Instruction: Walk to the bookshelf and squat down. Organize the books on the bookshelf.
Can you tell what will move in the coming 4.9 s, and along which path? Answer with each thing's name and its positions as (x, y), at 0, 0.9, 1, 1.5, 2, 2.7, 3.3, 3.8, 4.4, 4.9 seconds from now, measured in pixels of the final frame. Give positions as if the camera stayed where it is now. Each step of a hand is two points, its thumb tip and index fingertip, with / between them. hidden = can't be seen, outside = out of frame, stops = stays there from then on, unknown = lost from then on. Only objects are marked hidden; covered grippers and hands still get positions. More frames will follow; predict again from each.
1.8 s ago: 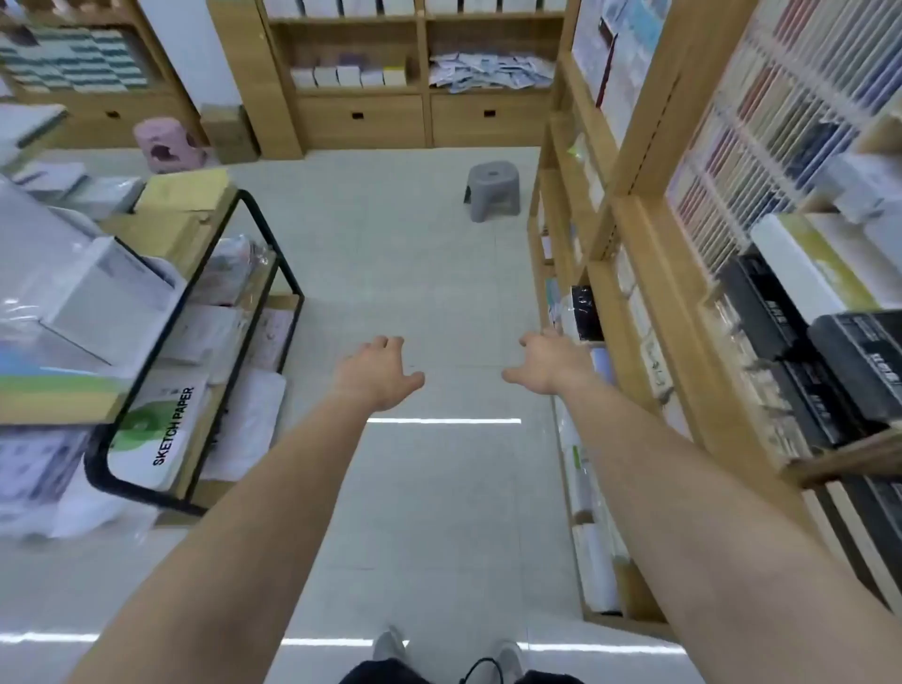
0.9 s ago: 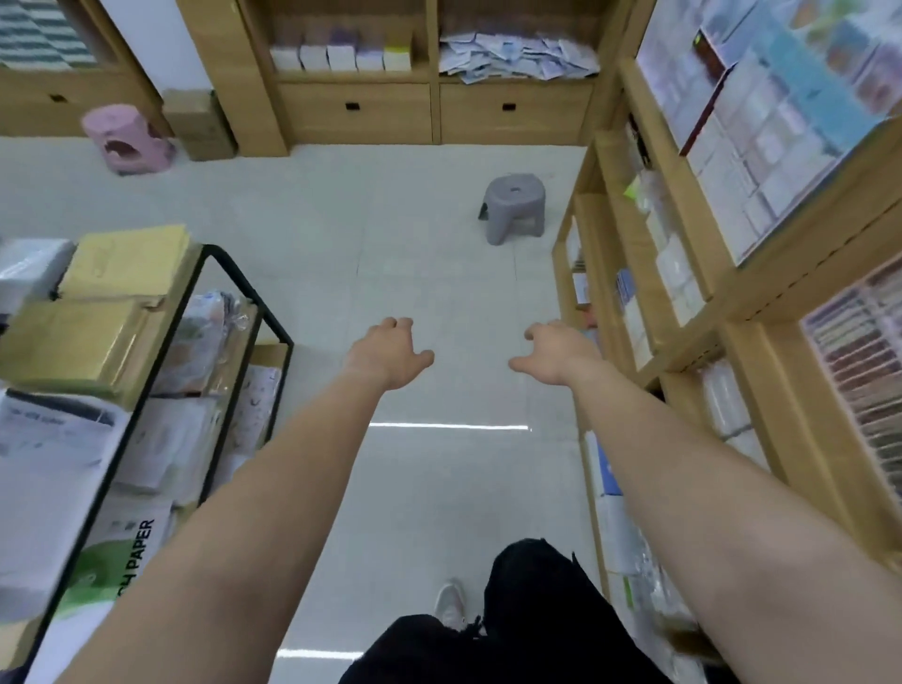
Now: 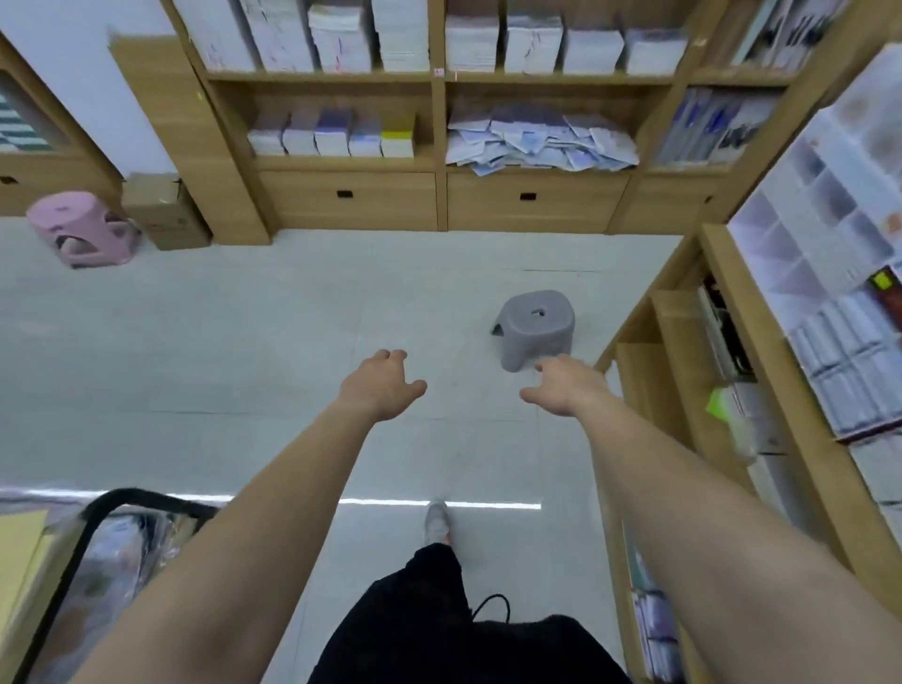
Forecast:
white and beige notebook with pink ribbon: hidden (612, 141) (612, 141) (612, 141) (612, 141) (612, 141) (612, 141) (612, 141) (606, 136) (588, 130)
left hand: (420, 381)/(398, 351) (468, 108)/(455, 104) (474, 96)/(461, 93) (497, 47)/(488, 49) (543, 36)/(535, 36) (531, 114)/(524, 109) (524, 155)/(516, 149) (546, 134)/(542, 125) (579, 123)/(573, 116) (571, 130)/(565, 124)
right hand: (524, 392)/(541, 373) (533, 126)/(546, 132) (534, 110)/(545, 115) (553, 51)/(565, 57) (586, 39)/(595, 47) (564, 120)/(569, 116) (557, 160)/(563, 150) (577, 135)/(584, 128) (596, 148)/(602, 138) (585, 142)/(586, 132)

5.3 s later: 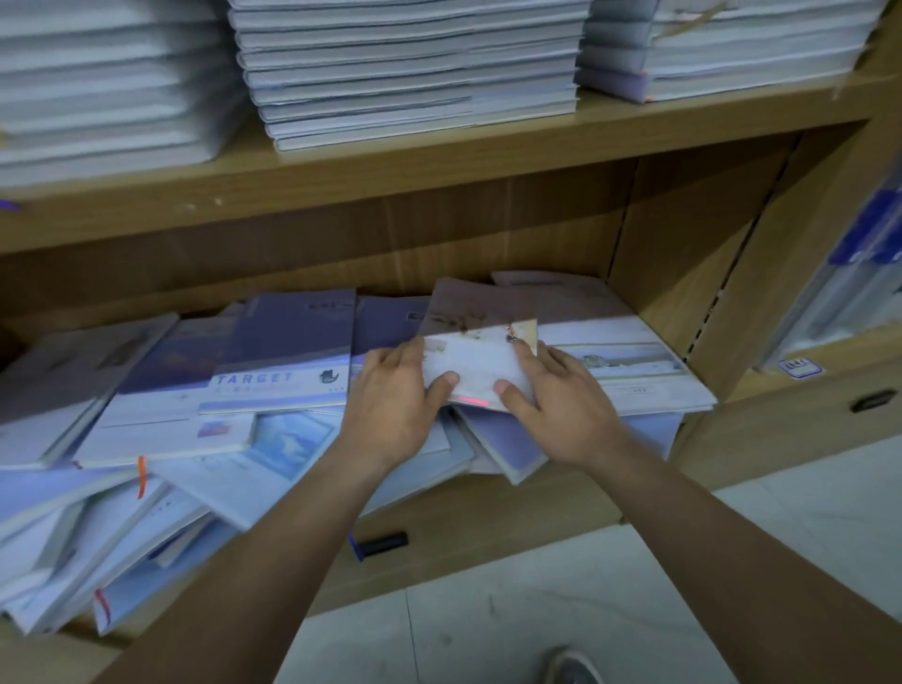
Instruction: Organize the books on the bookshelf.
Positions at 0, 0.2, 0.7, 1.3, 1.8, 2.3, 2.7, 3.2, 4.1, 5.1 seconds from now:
white and beige notebook with pink ribbon: (479, 343) (474, 336) (398, 354) (384, 355) (351, 373) (375, 409) (378, 448) (389, 469) (370, 438) (382, 441)
blue TARGET notebook: (285, 353) (285, 353) (279, 350) (244, 370) (132, 384) (303, 375) (363, 371) (364, 389) (360, 365) (355, 371)
white notebook with purple picture and orange ribbon: (169, 395) (169, 395) (169, 395) (169, 395) (169, 395) (169, 395) (169, 395) (169, 395) (169, 395) (167, 415)
left hand: (449, 372)/(422, 338) (444, 357)/(419, 332) (282, 371)/(226, 377) (248, 403)/(206, 382) (91, 427)/(89, 389) (282, 421)/(236, 386) (336, 413)/(300, 376) (366, 467)/(330, 440) (336, 444)/(306, 379) outside
right hand: (500, 379)/(522, 336) (496, 368)/(513, 326) (433, 388)/(443, 337) (405, 382)/(421, 341) (367, 408)/(389, 353) (373, 414)/(397, 368) (399, 407)/(421, 381) (405, 414)/(425, 399) (393, 399)/(439, 346) (138, 495)/(168, 452)

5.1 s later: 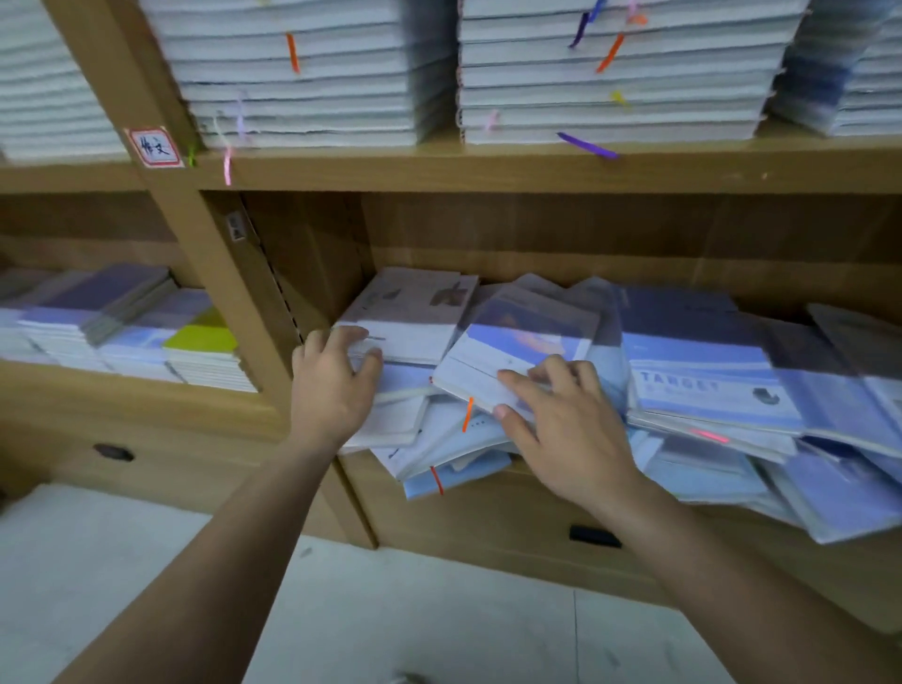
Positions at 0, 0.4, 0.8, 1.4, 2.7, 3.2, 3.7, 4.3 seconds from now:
white notebook with purple picture and orange ribbon: (514, 350) (515, 353) (511, 357) (588, 344) stops
white notebook with small brown pictures: (406, 315) (395, 324) (374, 323) (500, 359) (511, 356) (511, 355) (512, 358) (593, 342)
white notebook with large Chinese characters: hidden hidden (404, 313) (404, 313) (383, 299) (371, 299) (325, 338) (582, 375)
left hand: (373, 351)/(362, 335) (392, 357)/(347, 347) (319, 358)/(305, 335) (438, 392)/(436, 376) (353, 332)/(332, 323) (356, 334)/(348, 337) (320, 367)/(326, 366) (468, 381)/(459, 370)
right hand: (504, 405)/(506, 380) (515, 398)/(508, 385) (519, 406)/(506, 387) (515, 418)/(513, 375) (498, 430)/(522, 388) (500, 431)/(525, 392) (504, 433)/(519, 378) (554, 427)/(581, 387)

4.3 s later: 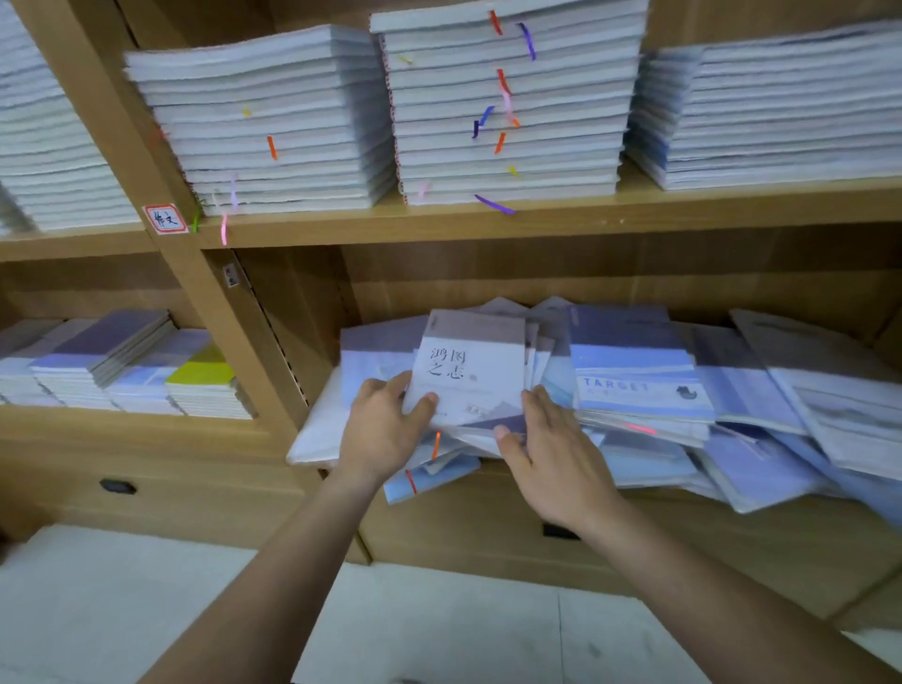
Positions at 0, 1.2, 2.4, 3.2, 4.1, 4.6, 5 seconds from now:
white and beige notebook with pink ribbon: (640, 429) hidden (589, 436) (429, 432) (395, 407) (480, 406) (420, 410)
blue TARGET notebook: hidden hidden hidden (512, 354) (499, 376) (490, 420) (463, 400)
white notebook with purple picture and orange ribbon: (541, 360) (588, 405) (571, 423) (427, 423) (395, 400) (479, 402) (412, 405)
white notebook with large Chinese characters: (469, 369) (657, 315) (664, 359) (376, 350) (325, 337) (453, 325) (387, 332)
left hand: (431, 392)/(425, 384) (587, 355)/(568, 316) (566, 386)/(549, 360) (409, 391)/(399, 360) (366, 372)/(358, 349) (466, 366)/(454, 333) (395, 375)/(388, 347)
right hand: (502, 425)/(527, 391) (649, 370)/(664, 319) (617, 390)/(618, 369) (449, 386)/(474, 375) (501, 396)/(533, 364) (499, 371)/(512, 343) (427, 375)/(449, 344)

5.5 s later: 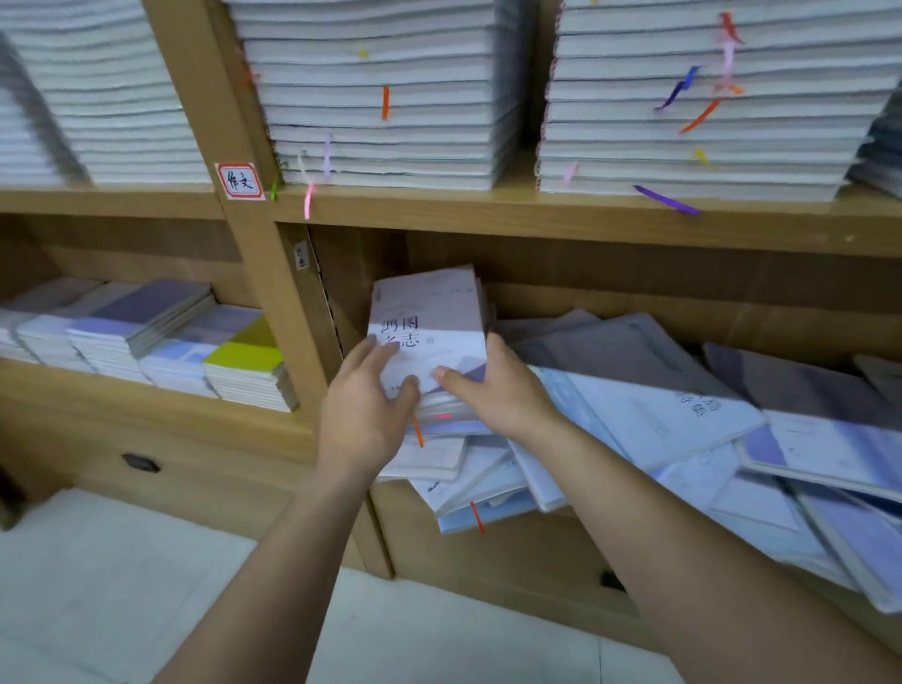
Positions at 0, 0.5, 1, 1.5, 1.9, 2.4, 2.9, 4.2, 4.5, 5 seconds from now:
white and beige notebook with pink ribbon: (441, 416) hidden hidden hidden (383, 449) (401, 415) (416, 386) (437, 374) (437, 374) hidden
blue TARGET notebook: (521, 398) (484, 365) (484, 365) (470, 352) (470, 353) (473, 338) (442, 404) (486, 334) stops
white notebook with large Chinese characters: (428, 331) (395, 348) (400, 343) (412, 341) (415, 345) (420, 335) (437, 313) (408, 305) stops
large pale notebook with light blue sky picture: (634, 398) (634, 398) (634, 398) (634, 398) (634, 398) (634, 398) (634, 398) (692, 460) (728, 466) outside
left hand: (409, 374)/(395, 346) (485, 431)/(442, 354) (475, 443)/(436, 353) (406, 439)/(383, 387) (370, 435)/(335, 402) (386, 425)/(343, 391) (414, 425)/(398, 393) (595, 447)/(564, 412) (662, 481)/(640, 441) outside
right hand: (433, 367)/(463, 350) (554, 476)/(575, 413) (471, 392)/(471, 347) (405, 427)/(454, 344) (405, 425)/(454, 333) (422, 427)/(410, 361) (451, 378)/(458, 319) (757, 494)/(769, 449) (792, 509)/(828, 451) outside

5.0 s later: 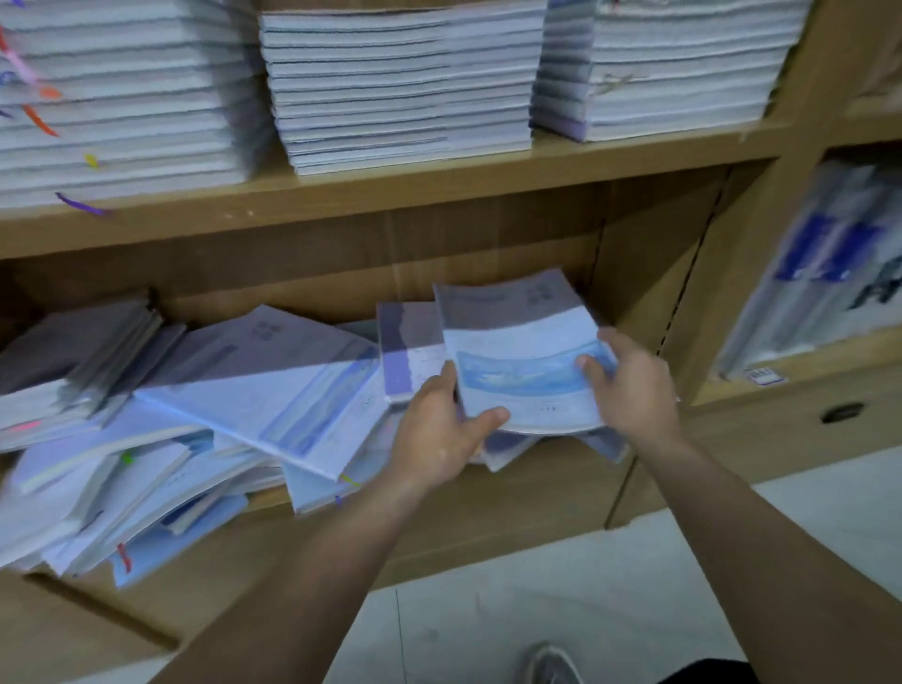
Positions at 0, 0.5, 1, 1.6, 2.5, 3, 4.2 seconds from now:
large pale notebook with light blue sky picture: (521, 353) (583, 349) (582, 348) (582, 348) (582, 348) (582, 348) hidden
large purple and white notebook with handwriting: (411, 348) (460, 340) (450, 343) (446, 341) (369, 400) (365, 405) (597, 344)
left hand: (506, 409)/(476, 368) (464, 380)/(450, 367) (411, 357)/(381, 361) (409, 356)/(388, 347) (291, 422)/(254, 387) (329, 443)/(261, 431) (405, 420)/(412, 424)
right hand: (583, 353)/(600, 337) (550, 383)/(555, 355) (509, 391)/(509, 358) (497, 389)/(500, 349) (420, 414)/(439, 383) (422, 420)/(449, 439) (532, 380)/(537, 347)

